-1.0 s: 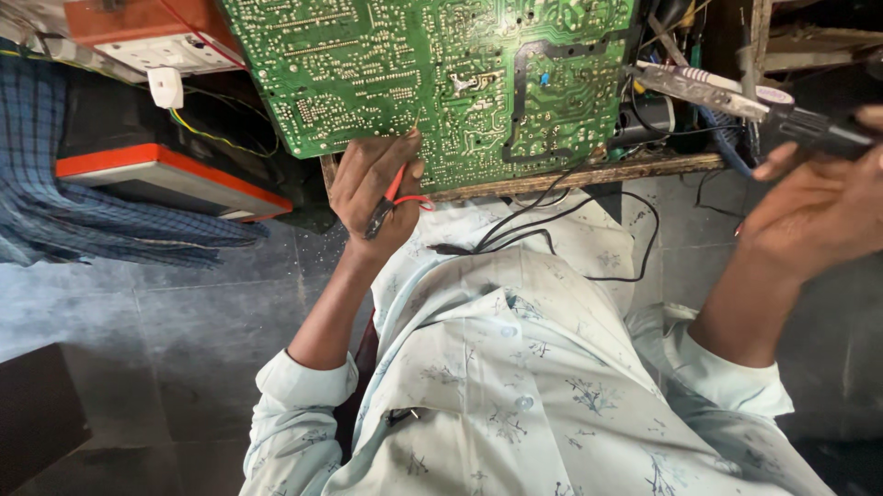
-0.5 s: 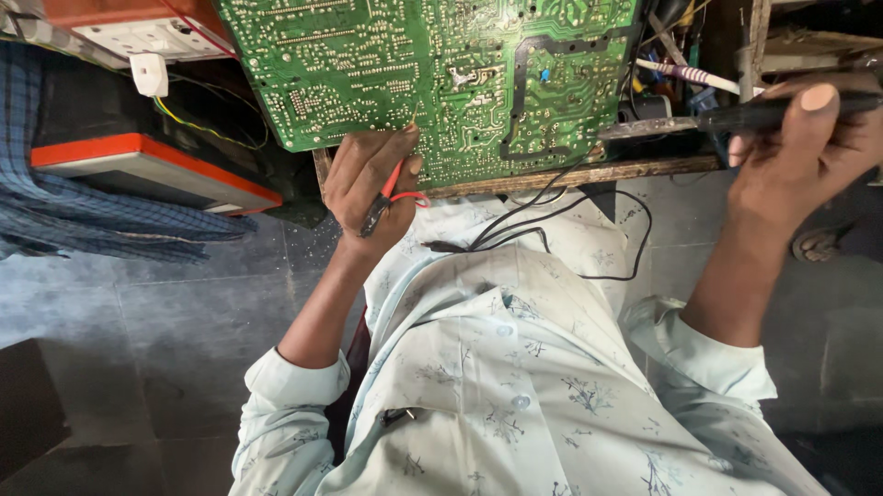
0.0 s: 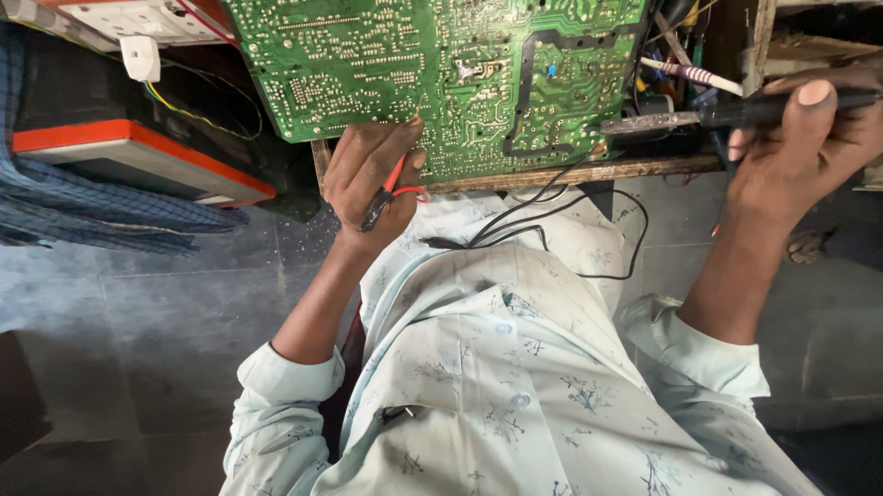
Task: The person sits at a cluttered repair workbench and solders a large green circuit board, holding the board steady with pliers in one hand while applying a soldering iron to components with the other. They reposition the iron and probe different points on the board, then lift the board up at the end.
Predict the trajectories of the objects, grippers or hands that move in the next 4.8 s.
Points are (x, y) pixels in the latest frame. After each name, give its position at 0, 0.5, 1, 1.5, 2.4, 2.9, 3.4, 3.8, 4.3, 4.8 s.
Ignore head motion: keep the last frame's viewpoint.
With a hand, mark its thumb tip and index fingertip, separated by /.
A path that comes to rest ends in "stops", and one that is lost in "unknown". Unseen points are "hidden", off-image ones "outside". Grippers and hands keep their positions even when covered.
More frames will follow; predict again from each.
black-handled soldering iron: (711, 117) (709, 105) (704, 115) (715, 116) (713, 136) (716, 142) (714, 142) (706, 162) (704, 152) (708, 162)
right hand: (814, 94)/(796, 104) (794, 88)/(791, 87) (771, 102)/(783, 91) (777, 104)/(794, 95) (761, 137)/(785, 120) (784, 138)/(800, 135) (787, 140)/(778, 147) (768, 171)/(775, 166) (752, 166)/(768, 150) (764, 169)/(780, 162)

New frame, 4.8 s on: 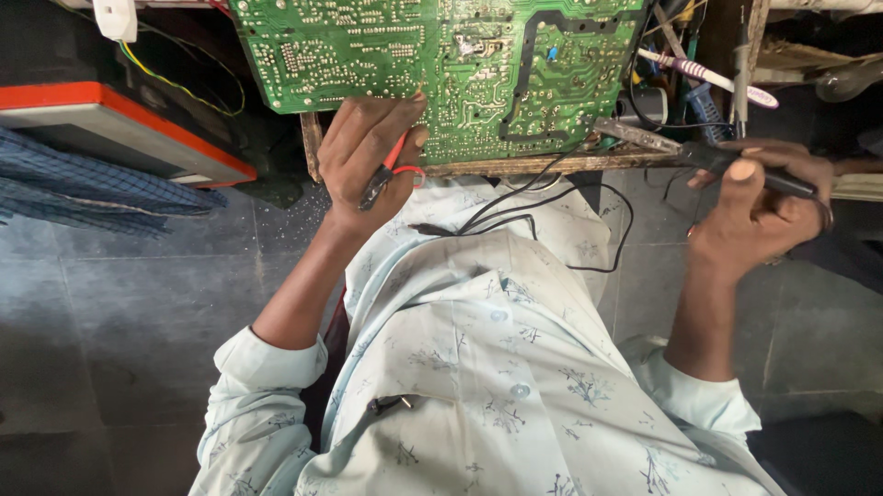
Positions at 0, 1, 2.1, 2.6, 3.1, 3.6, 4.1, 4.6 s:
black-handled soldering iron: (694, 154) (702, 144) (717, 120) (714, 125) outside outside outside hidden
large green circuit board: (440, 26) (441, 43) (444, 51) (440, 38) outside outside outside outside
red test probe: (386, 165) (388, 169) (390, 169) (391, 168) (379, 167) (370, 161) (368, 161) (379, 172)
left hand: (419, 125)/(416, 101) (426, 125)/(419, 103) (430, 125)/(421, 105) (425, 127)/(420, 103) (408, 127)/(407, 105) (399, 119)/(403, 103) (399, 117)/(400, 100) (400, 136)/(402, 106)
right hand: (748, 161)/(763, 156) (746, 148)/(774, 143) (777, 110)/(786, 111) (754, 128)/(775, 115) outside outside outside outside

